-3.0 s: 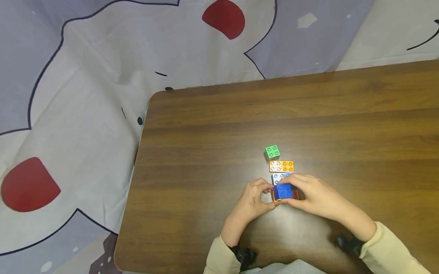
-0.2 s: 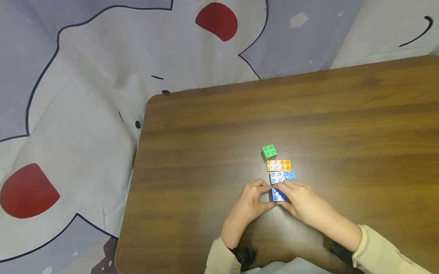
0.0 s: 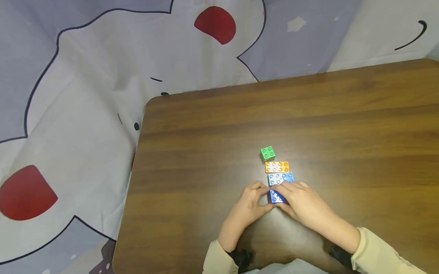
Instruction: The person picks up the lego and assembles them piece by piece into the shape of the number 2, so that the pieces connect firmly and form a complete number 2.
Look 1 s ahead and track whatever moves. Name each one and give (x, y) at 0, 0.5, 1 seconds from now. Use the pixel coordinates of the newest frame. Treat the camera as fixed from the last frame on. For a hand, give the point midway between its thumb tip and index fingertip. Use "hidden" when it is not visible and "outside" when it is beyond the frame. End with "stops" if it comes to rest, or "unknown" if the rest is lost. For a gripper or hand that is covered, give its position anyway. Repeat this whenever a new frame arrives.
right hand: (270, 195) (269, 197) (276, 180)

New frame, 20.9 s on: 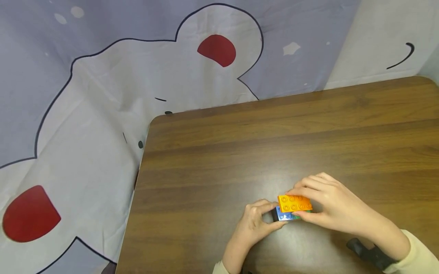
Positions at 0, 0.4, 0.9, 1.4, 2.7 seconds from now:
right hand: (287, 203) (287, 209) (291, 212) stops

